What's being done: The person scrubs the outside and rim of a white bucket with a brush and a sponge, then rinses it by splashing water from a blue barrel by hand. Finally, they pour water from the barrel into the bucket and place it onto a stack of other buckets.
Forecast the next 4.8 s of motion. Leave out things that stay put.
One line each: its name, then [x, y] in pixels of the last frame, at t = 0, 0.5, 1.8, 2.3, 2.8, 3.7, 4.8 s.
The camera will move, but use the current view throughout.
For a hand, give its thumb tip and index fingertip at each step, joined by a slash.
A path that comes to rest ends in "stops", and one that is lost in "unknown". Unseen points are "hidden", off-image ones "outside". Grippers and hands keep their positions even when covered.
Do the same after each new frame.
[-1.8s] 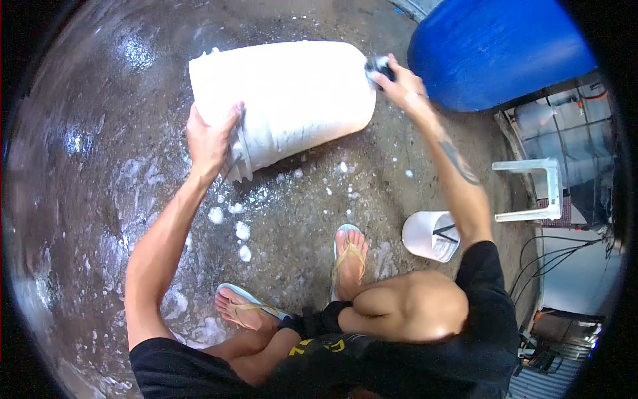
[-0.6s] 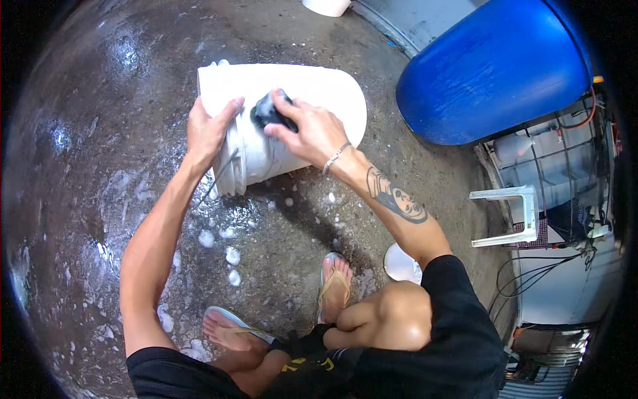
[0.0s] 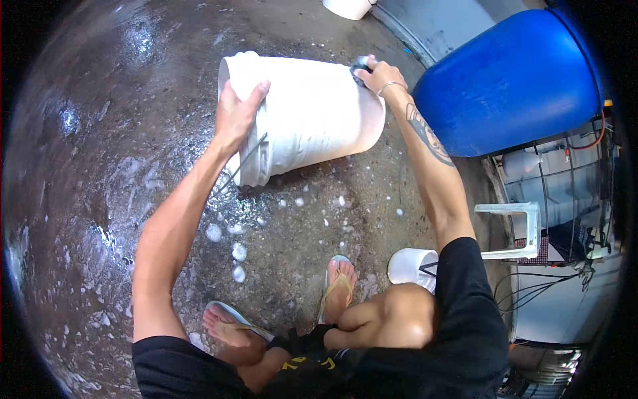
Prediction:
large white bucket: [301, 115] [300, 120] [300, 100] [290, 89] [292, 88] [293, 87] [321, 101]
black scrub brush: [364, 72] [293, 96] [381, 99] [353, 81] [296, 55] [293, 76] hidden
left hand: [267, 81]/[259, 80] [264, 80]/[252, 78] [257, 49]/[254, 53] [256, 46]/[252, 51] [258, 48]/[256, 48] [257, 48]/[255, 51] [292, 128]/[282, 115]
right hand: [353, 69]/[360, 65] [301, 98]/[301, 80] [362, 100]/[376, 90] [344, 88]/[352, 78] [304, 63]/[306, 49] [303, 72]/[303, 51] [417, 283]/[420, 281]

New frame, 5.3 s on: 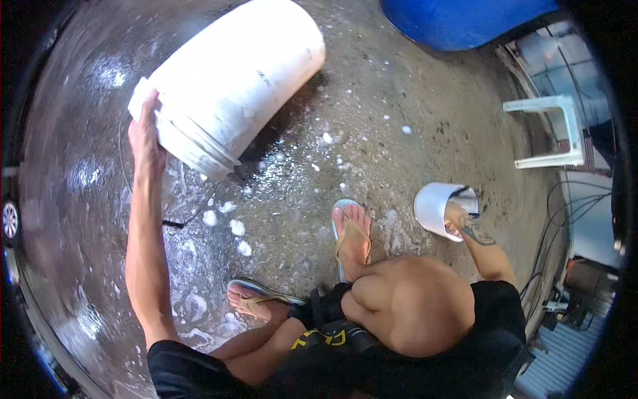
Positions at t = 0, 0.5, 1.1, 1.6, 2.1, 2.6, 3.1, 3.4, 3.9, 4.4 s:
large white bucket: [229, 85] [218, 90] [214, 88] [205, 96] [202, 96] [204, 84] [204, 84] [206, 80] [207, 75] [203, 69]
black scrub brush: hidden [457, 216] [293, 1] [181, 78] [232, 5] [182, 80] [260, 13] [207, 60] [275, 20] [182, 83]
left hand: [154, 92]/[158, 95] [168, 88]/[162, 88] [172, 100]/[164, 95] [153, 96]/[157, 95] [152, 100]/[151, 102] [143, 86]/[153, 85] [139, 79]/[150, 81] [137, 76]/[148, 79] [135, 67]/[146, 73] [132, 62]/[144, 71]
right hand: [347, 320]/[361, 313] [457, 237]/[447, 208] [284, 18]/[288, 4] [193, 68]/[189, 54] [218, 20]/[224, 12] [197, 67]/[197, 52] [242, 35]/[252, 19] [222, 62]/[224, 41] [259, 33]/[268, 13] [195, 72]/[186, 47]

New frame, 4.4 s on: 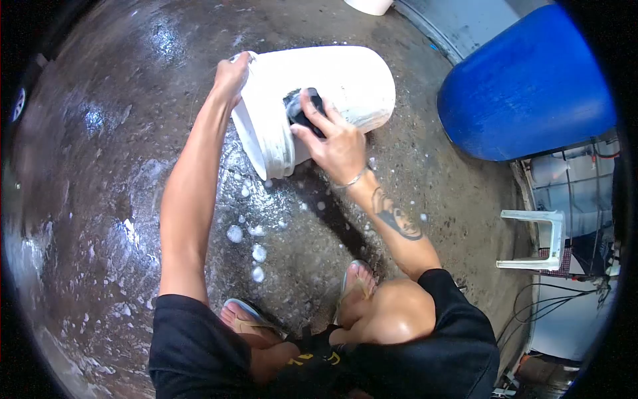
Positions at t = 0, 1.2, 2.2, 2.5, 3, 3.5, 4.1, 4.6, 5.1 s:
large white bucket: [311, 104] [299, 95] [317, 109] [326, 122] [319, 118] [316, 138] [316, 149] [296, 179] [278, 205]
black scrub brush: [306, 112] [364, 69] [424, 162] [403, 202] [398, 161] [394, 141] [397, 120] [395, 144] [367, 200]
left hand: [252, 51]/[253, 66] [234, 44]/[231, 55] [247, 63]/[241, 62] [325, 75]/[320, 47] [366, 108]/[362, 83] [356, 152]/[367, 125] [334, 202]/[342, 174] [261, 98]/[214, 100] [251, 111]/[204, 101]
right hand: [323, 110]/[327, 84] [355, 79]/[365, 62] [417, 163]/[435, 146] [396, 210]/[406, 177] [395, 159]/[403, 130] [388, 155]/[392, 128] [393, 128]/[397, 109] [386, 161]/[384, 142] [370, 214]/[362, 188]

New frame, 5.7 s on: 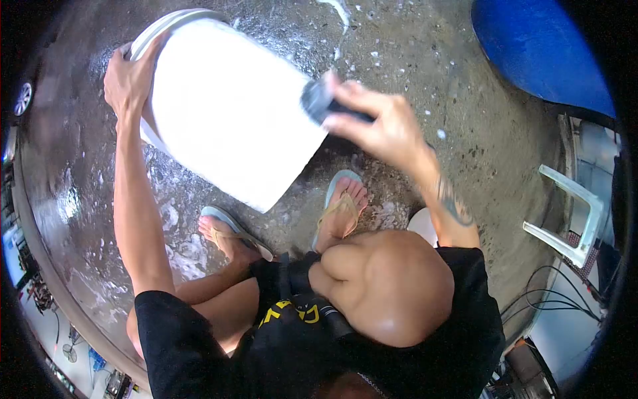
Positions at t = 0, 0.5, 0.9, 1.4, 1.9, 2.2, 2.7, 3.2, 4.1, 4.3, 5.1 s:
large white bucket: [229, 105] [259, 54] [263, 44] [224, 72] [195, 109] [182, 123] [171, 125] [168, 121] [208, 34] [205, 30] outside
black scrub brush: [334, 108] [344, 92] [259, 136] [237, 171] [234, 146] [220, 202] [256, 143] [266, 128] [380, 46] [430, 152] outside
small white pail: [424, 226] [424, 226] [424, 226] [424, 226] [424, 226] [424, 226] [424, 226] [424, 226] [424, 226] [424, 226] [434, 241]
left hand: [164, 38]/[129, 45] [176, 8]/[145, 8] outside [161, 15]/[133, 21] [134, 48]/[111, 45] [111, 65]/[99, 63] [103, 79]/[93, 80] [94, 94]/[87, 96] [116, 40]/[99, 65] [113, 31]/[116, 36] outside
right hand: [329, 134]/[325, 94] [359, 124]/[364, 72] [259, 148]/[245, 102] [246, 137]/[234, 89] [242, 127]/[236, 84] [227, 169]/[214, 133] [250, 142]/[251, 114] [246, 122]/[249, 116] [335, 24]/[331, 22] [431, 159]/[451, 132] [447, 249]/[445, 253]

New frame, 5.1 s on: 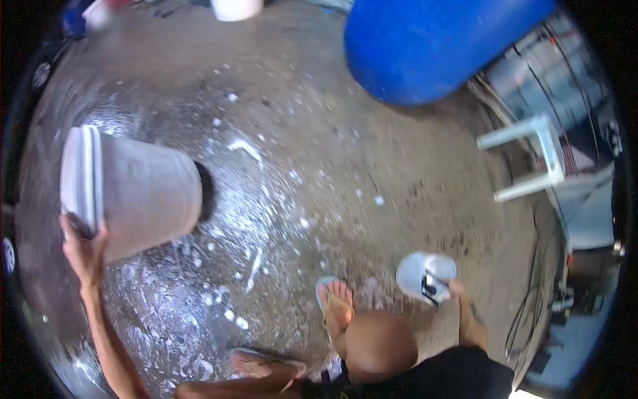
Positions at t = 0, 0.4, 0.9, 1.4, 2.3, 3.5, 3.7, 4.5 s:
large white bucket: [132, 193] [117, 220] outside [66, 192] [165, 57] [158, 59] [158, 59] hidden
small white pail: [426, 276] [408, 249] [409, 181] [303, 47] [232, 4] stops
left hand: [96, 220]/[78, 211] [103, 281]/[84, 262] unknown
right hand: [438, 277]/[439, 279] [424, 278]/[428, 271] [433, 202]/[430, 207] [329, 72]/[332, 88] outside outside/[505, 7] outside/[510, 8] outside/[490, 7]

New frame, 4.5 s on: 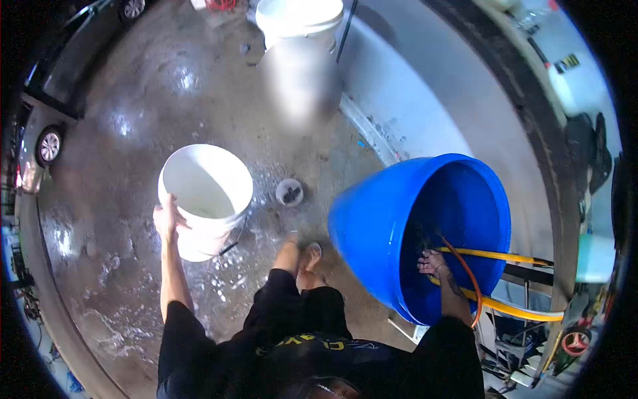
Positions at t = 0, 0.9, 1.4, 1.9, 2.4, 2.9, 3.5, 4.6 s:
large white bucket: [206, 199] [316, 93] [357, 113] [354, 114] [378, 129] [376, 126] [376, 119] [329, 114]
left hand: [171, 190]/[171, 202] [343, 61]/[314, 53] [378, 64]/[370, 73] [381, 52]/[379, 59] [410, 75]/[401, 78] [399, 75]/[394, 74] [397, 67]/[394, 66] [313, 113]/[318, 94]
right hand: [425, 251]/[422, 250] [475, 168]/[454, 172] [476, 175]/[465, 165] [441, 230]/[430, 222] [460, 201]/[449, 196] [459, 201]/[446, 193] [430, 251]/[420, 248] [432, 238]/[420, 236]

